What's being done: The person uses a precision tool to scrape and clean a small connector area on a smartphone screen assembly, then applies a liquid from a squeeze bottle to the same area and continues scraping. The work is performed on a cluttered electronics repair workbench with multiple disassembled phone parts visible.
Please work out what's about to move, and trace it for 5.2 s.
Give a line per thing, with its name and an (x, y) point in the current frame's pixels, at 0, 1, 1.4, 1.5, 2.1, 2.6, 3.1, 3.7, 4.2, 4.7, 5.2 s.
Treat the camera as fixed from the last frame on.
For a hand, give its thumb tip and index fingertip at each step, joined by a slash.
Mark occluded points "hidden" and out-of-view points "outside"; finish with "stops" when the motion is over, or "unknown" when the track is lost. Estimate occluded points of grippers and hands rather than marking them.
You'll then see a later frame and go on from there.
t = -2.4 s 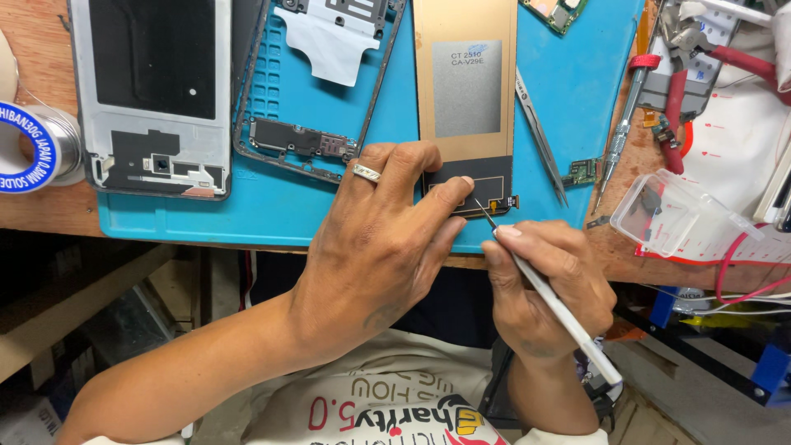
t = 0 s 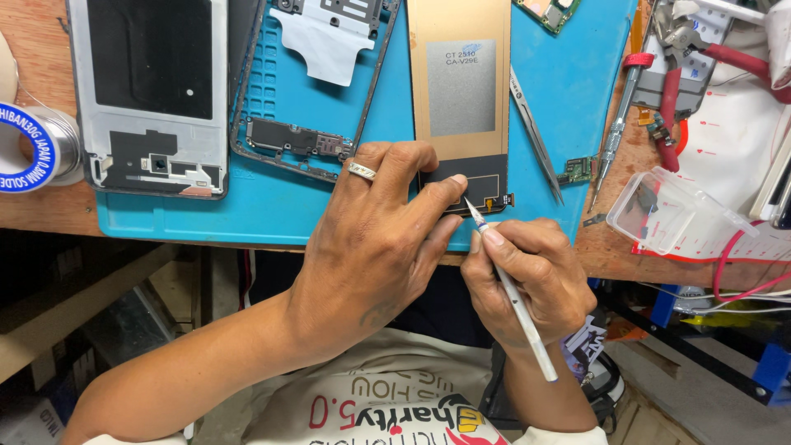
silver precision craft knife: (513, 292) (514, 293) (514, 292) (514, 292) (522, 290) (558, 282) (563, 277) (515, 229) (520, 222) (584, 223) (631, 94)
gold-backed phone screen assembly: (461, 84) (461, 84) (461, 84) (461, 84) (461, 84) (461, 84) (461, 84) (460, 95) (460, 95) (463, 107) (463, 115)
left hand: (451, 224)/(456, 183) (452, 224)/(455, 182) (450, 223)/(455, 182) (450, 223)/(455, 182) (450, 225)/(455, 169) (452, 224)/(455, 177) (449, 230)/(459, 178) (437, 236)/(457, 152) (440, 233)/(459, 154) (445, 236)/(465, 164) (456, 238)/(466, 188)
right hand: (471, 230)/(489, 234) (472, 231)/(489, 234) (472, 230)/(489, 233) (472, 230)/(489, 233) (483, 232)/(506, 236) (531, 238)/(553, 224) (506, 226)/(541, 208) (458, 196)/(472, 174) (461, 194)/(474, 174) (537, 177)/(552, 155) (572, 153)/(623, 106)

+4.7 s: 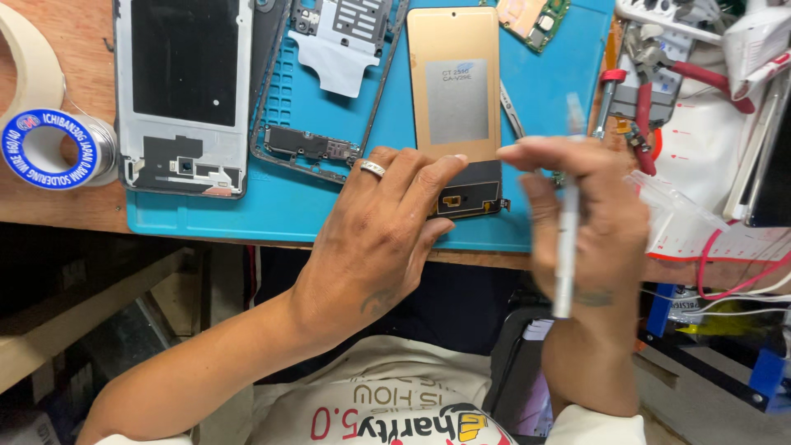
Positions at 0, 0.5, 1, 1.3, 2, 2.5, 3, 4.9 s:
silver precision craft knife: (569, 210) (607, 97) (556, 81) (563, 96) stops
gold-backed phone screen assembly: (456, 109) (456, 116) (453, 121) (457, 128) (464, 125) (461, 120) (465, 117) (462, 107)
small clear plastic box: (665, 210) (665, 210) (665, 210) (665, 210) (665, 210) (637, 218) (643, 218) hidden
left hand: (443, 227)/(460, 159) (453, 228)/(461, 180) (454, 234)/(460, 193) (456, 240)/(455, 199) (460, 234)/(463, 189) (456, 232)/(459, 186) (457, 230)/(463, 186) (456, 222)/(460, 176)
right hand: (524, 169)/(536, 148) (556, 149)/(599, 107) (545, 135)/(578, 120) (556, 156)/(609, 123) (609, 266)/(701, 220) (610, 251)/(646, 236) (622, 244)/(656, 236) outside

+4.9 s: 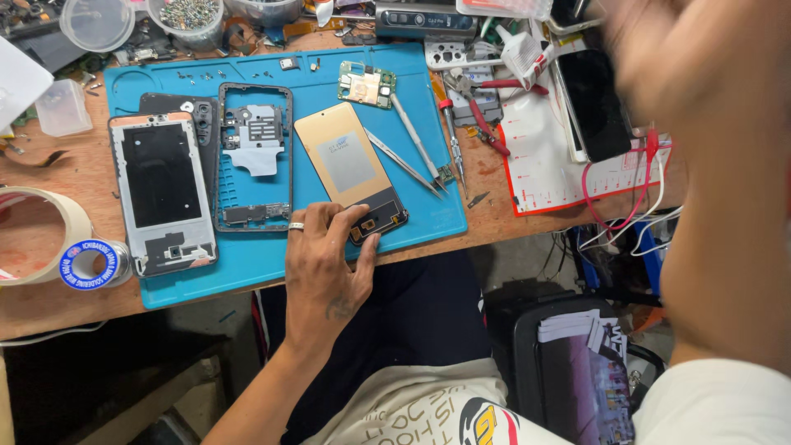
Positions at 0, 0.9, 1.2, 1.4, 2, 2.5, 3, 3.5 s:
left hand: (375, 238)/(362, 209) (375, 240)/(363, 212) (373, 240)/(361, 211) (370, 240)/(356, 210) (368, 237)/(353, 208) (374, 241)/(354, 219) (372, 225)/(337, 219) (257, 251)/(264, 265)
right hand: (576, 75)/(562, 47) (544, 201)/(534, 191) unknown

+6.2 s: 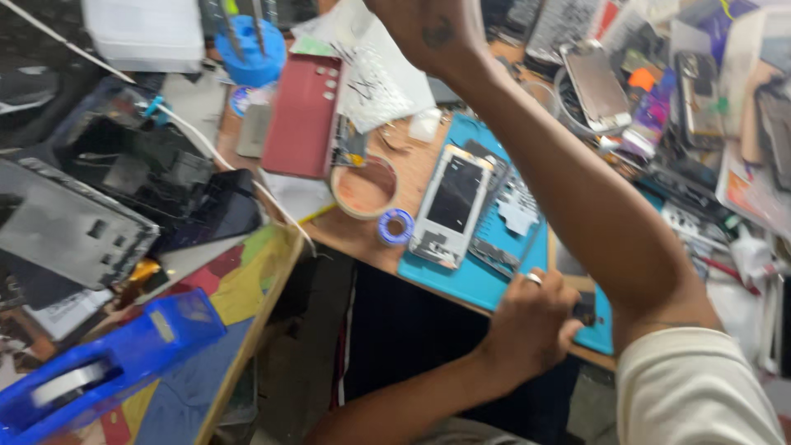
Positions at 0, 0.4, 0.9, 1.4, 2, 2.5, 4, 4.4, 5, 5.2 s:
gold-backed phone screen assembly: (571, 274) (562, 251) (562, 249) (566, 245) (562, 241) (559, 241) (560, 244) stops
clear squeeze bottle with needle tip: hidden (682, 265) (678, 324) (675, 276) (606, 246) (601, 248) (703, 282) (704, 307) (696, 310) (696, 310)
left hand: (576, 330)/(567, 303) (566, 315)/(561, 286) (560, 313)/(561, 282) (557, 310)/(551, 277) (552, 302)/(551, 277) (551, 301)/(550, 278) (553, 304)/(548, 279) (557, 308)/(552, 279) (555, 309)/(549, 277) (552, 314)/(549, 280)

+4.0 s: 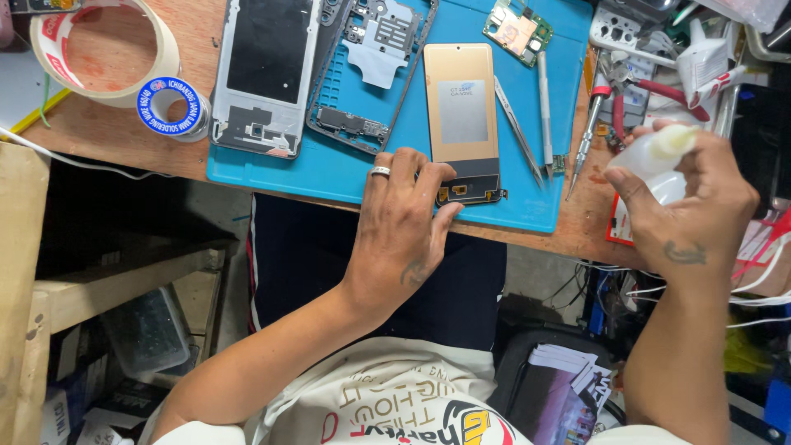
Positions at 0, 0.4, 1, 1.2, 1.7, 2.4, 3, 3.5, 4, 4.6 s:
gold-backed phone screen assembly: (462, 122) (472, 123) (468, 127) (466, 126) (465, 127) (469, 126) (482, 132) (539, 149) (527, 161) (533, 151)
clear squeeze bottle with needle tip: (653, 153) (652, 185) (641, 190) stops
left hand: (457, 207)/(448, 175) (461, 212)/(452, 174) (457, 214)/(447, 171) (454, 220)/(447, 175) (448, 218)/(449, 177) (447, 212)/(446, 164) (476, 150)/(465, 135) (476, 185)/(481, 164) (464, 193)/(469, 170) (463, 189)/(473, 163)
right hand: (609, 167)/(656, 132) (604, 189)/(662, 170) (535, 210)/(551, 182) (493, 192)/(508, 152) (465, 193)/(469, 176) (471, 189)/(478, 182) (485, 205)/(491, 194) (505, 223)/(497, 208) (505, 226)/(494, 207) (486, 214)/(481, 202)

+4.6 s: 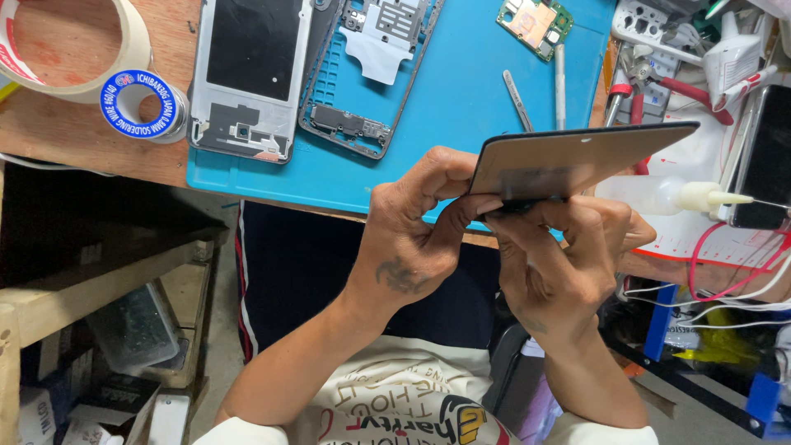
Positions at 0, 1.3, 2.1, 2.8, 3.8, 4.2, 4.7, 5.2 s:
gold-backed phone screen assembly: (559, 164) (557, 148) (520, 116) (500, 108) (463, 132) (480, 146) (486, 151) (486, 153)
clear squeeze bottle with needle tip: (661, 195) (661, 195) (661, 195) (662, 201) (592, 203) (576, 184) (573, 190) (582, 183)
left hand: (477, 204)/(493, 180) (479, 198)/(497, 172) (486, 184)/(481, 141) (480, 200)/(471, 129) (450, 172)/(457, 140) (453, 177)/(463, 152) (455, 179)/(466, 159) (453, 179)/(465, 161)
right hand: (499, 227)/(496, 216) (502, 230)/(496, 218) (500, 212)/(514, 200) (619, 209)/(732, 203) (575, 210)/(596, 168) (598, 190)/(571, 158) (600, 188)/(559, 164) (607, 187)/(584, 159)

